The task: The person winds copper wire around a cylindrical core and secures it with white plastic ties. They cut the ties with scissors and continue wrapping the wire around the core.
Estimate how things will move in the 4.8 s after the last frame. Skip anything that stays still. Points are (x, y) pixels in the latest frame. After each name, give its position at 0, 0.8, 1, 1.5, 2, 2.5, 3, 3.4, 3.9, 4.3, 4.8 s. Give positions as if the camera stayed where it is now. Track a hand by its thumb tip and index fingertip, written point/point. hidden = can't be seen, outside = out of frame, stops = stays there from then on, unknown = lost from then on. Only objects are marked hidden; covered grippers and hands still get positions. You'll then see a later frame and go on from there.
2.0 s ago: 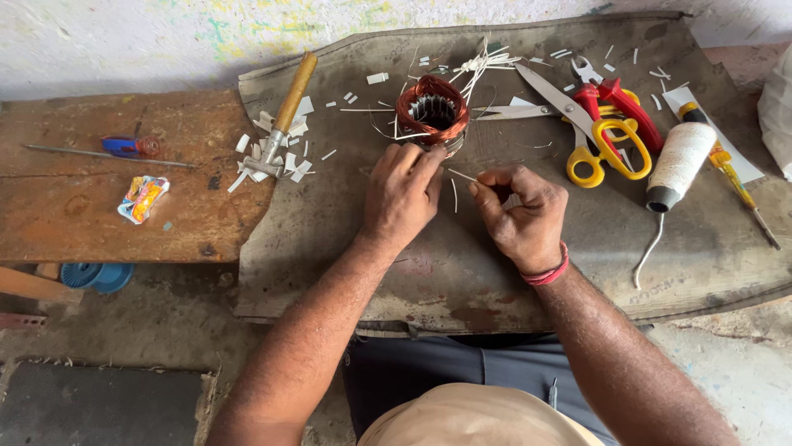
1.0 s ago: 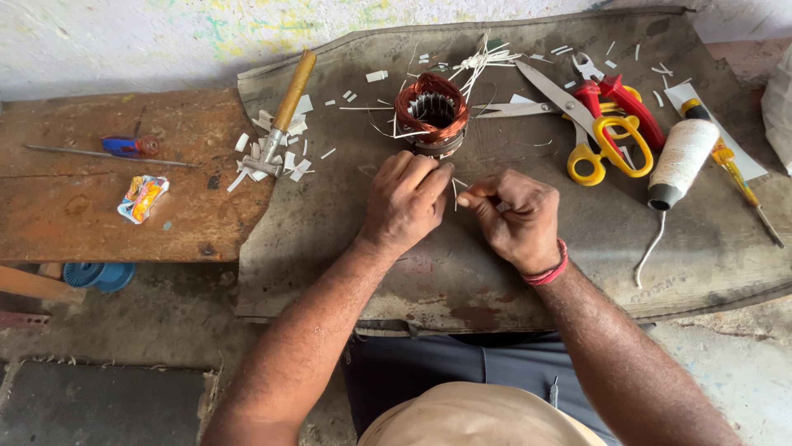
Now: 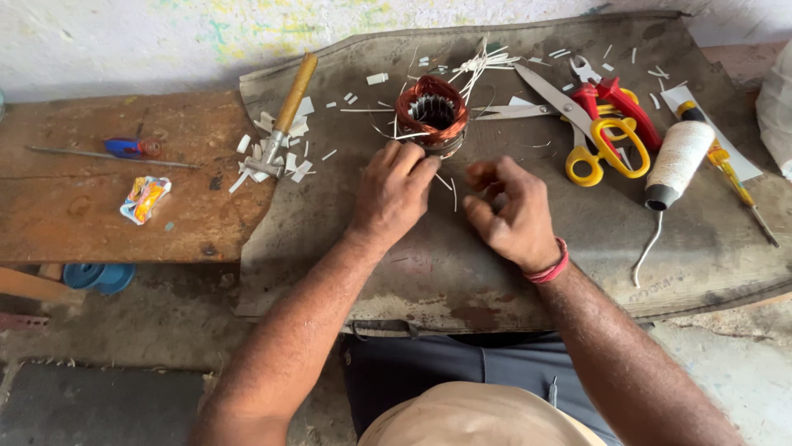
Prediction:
short white insulating sleeve: (443, 182) (473, 164) (471, 164) (475, 166) (472, 168) (471, 168) (440, 169) (416, 156) (421, 154) (420, 137) (417, 137)
left hand: (430, 171)/(437, 157) (444, 166)/(445, 153) (451, 167)/(448, 157) (445, 166)/(442, 158) (451, 167)/(448, 160) (452, 170)/(452, 161) (445, 203)/(455, 183) (403, 191)/(408, 174) (405, 183)/(418, 169) (442, 158)/(442, 148) (446, 149)/(439, 136)
right hand: (471, 201)/(475, 175) (482, 170)/(487, 164) (482, 169)/(487, 165) (484, 172)/(489, 165) (474, 176)/(481, 169) (485, 178)/(485, 171) (453, 213)/(457, 208) (413, 214)/(416, 206) (419, 211)/(426, 204) (484, 184)/(494, 185) (452, 204)/(461, 194)

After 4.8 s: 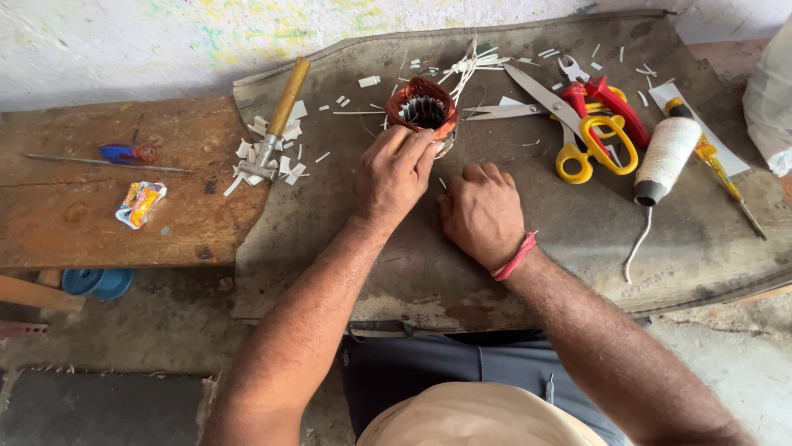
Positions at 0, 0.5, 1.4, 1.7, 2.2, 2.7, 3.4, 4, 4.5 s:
short white insulating sleeve: (443, 185) (487, 167) (570, 129) (571, 131) (565, 130) (561, 126) (566, 138) (547, 131) (554, 142)
left hand: (437, 144)/(430, 131) (432, 174)/(419, 180) (506, 143)/(507, 127) (553, 210)/(560, 194) (479, 147)/(484, 128) (555, 208)/(563, 189) (500, 155)/(505, 138) (499, 158)/(502, 143) (505, 162)/(486, 163)
right hand: (444, 199)/(453, 189) (499, 170)/(503, 164) (573, 155)/(567, 144) (577, 156)/(568, 146) (569, 153)/(563, 144) (562, 150)/(557, 143) (547, 146)/(561, 132) (531, 142)/(537, 134) (541, 146)/(547, 139)

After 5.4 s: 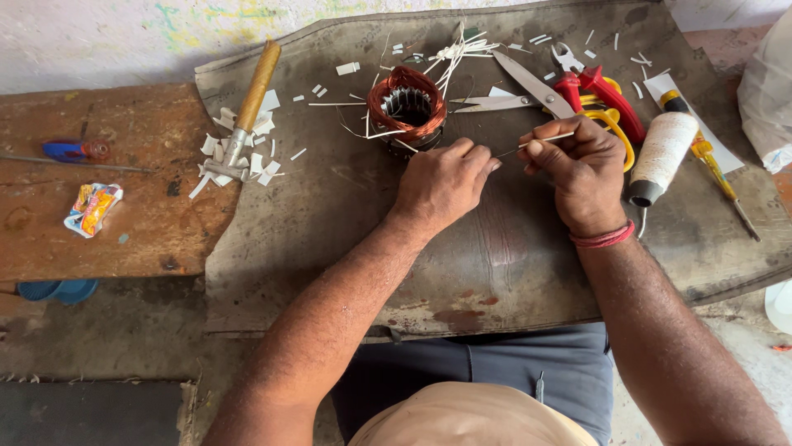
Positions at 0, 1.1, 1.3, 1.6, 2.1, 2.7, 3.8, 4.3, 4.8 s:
short white insulating sleeve: (549, 139) (534, 149) (552, 143) (556, 145) (557, 141) (543, 144) (539, 146) (528, 155) (517, 147)
left hand: (498, 165)/(477, 167) (498, 163)/(479, 164) (516, 184)/(505, 168) (498, 170)/(500, 150) (486, 165)/(489, 154) (490, 163)/(478, 167) (489, 164)/(482, 163) (488, 165)/(482, 163) (482, 168)/(485, 154)
right hand: (533, 143)/(539, 137) (519, 155)/(525, 147) (537, 145)/(541, 141) (539, 144)/(543, 142) (540, 143)/(544, 138) (529, 147)/(533, 141) (528, 149)/(530, 145) (514, 162)/(521, 155) (503, 170)/(515, 155)

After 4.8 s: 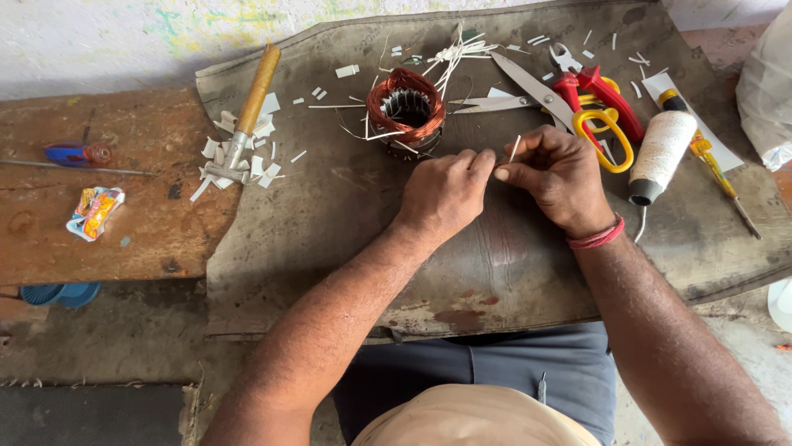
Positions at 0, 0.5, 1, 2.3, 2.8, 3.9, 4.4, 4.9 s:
short white insulating sleeve: (515, 149) (519, 157) (558, 139) (541, 143) (538, 147) (524, 150) (512, 155) (506, 155)
left hand: (481, 169)/(483, 156) (488, 169)/(492, 154) (484, 160)/(485, 158) (489, 158)/(486, 156) (489, 160)/(487, 157) (474, 151)/(473, 144) (475, 160)/(476, 149) (468, 154)/(467, 144)
right hand: (501, 172)/(513, 156) (499, 168)/(507, 163) (532, 144)/(543, 141) (532, 149)/(539, 133) (529, 152)/(536, 137) (516, 155)/(522, 146) (505, 159)/(516, 148) (497, 158)/(508, 153)

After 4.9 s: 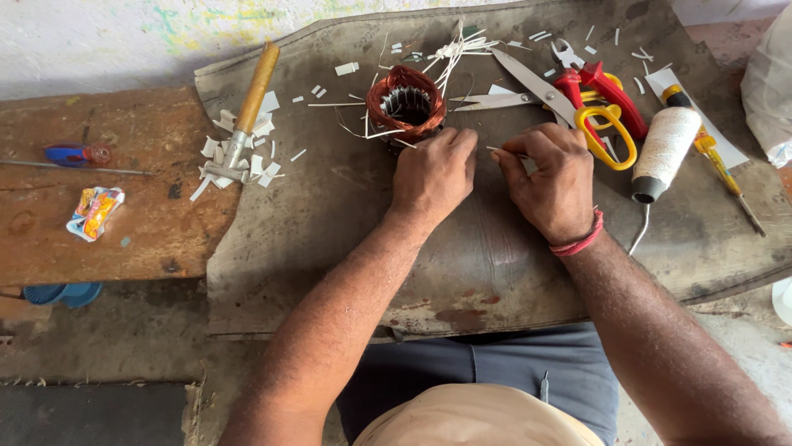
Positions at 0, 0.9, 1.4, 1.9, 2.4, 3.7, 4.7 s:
short white insulating sleeve: (506, 152) (496, 149) (504, 150) (491, 150) (489, 147) (449, 126) (441, 132)
left hand: (468, 151)/(467, 140) (468, 151)/(467, 143) (477, 147)/(477, 127) (467, 148)/(467, 143) (462, 145)/(461, 138) (460, 154)/(464, 128) (418, 179)/(412, 149)
right hand: (497, 155)/(509, 150) (486, 151)/(499, 145) (496, 153)/(511, 146) (486, 154)/(499, 146) (482, 150)/(497, 146) (504, 171)/(504, 167) (500, 171)/(500, 171)

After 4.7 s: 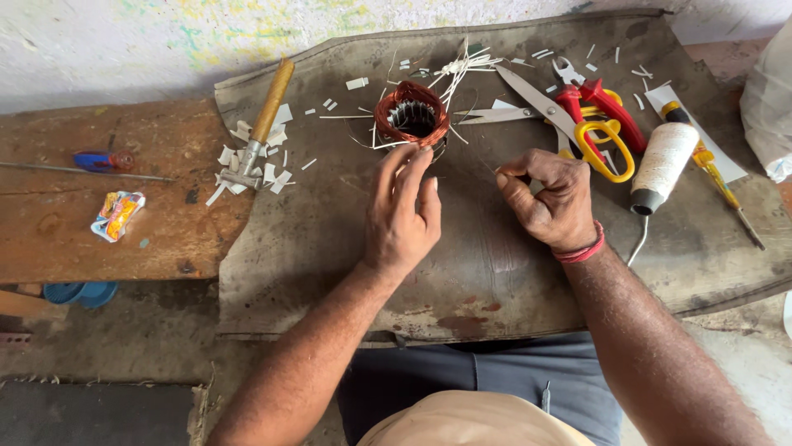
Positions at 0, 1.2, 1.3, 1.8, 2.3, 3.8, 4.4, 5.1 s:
white plastic bag: (768, 105) (768, 105) (768, 105) (768, 105) (768, 105) outside (768, 48) (724, 63)
left hand: (429, 183)/(424, 154) (457, 165)/(449, 108) (455, 162)/(449, 105) (448, 145)/(434, 97) (434, 145)/(425, 103) (435, 147)/(438, 122) (435, 147)/(440, 126) (613, 109)/(675, 65)
right hand: (506, 177)/(506, 177) (470, 135)/(470, 138) (473, 125)/(474, 127) (486, 161)/(485, 161) (662, 72)/(658, 53) (675, 55)/(680, 18) (683, 49)/(665, 21) outside/(762, 80)

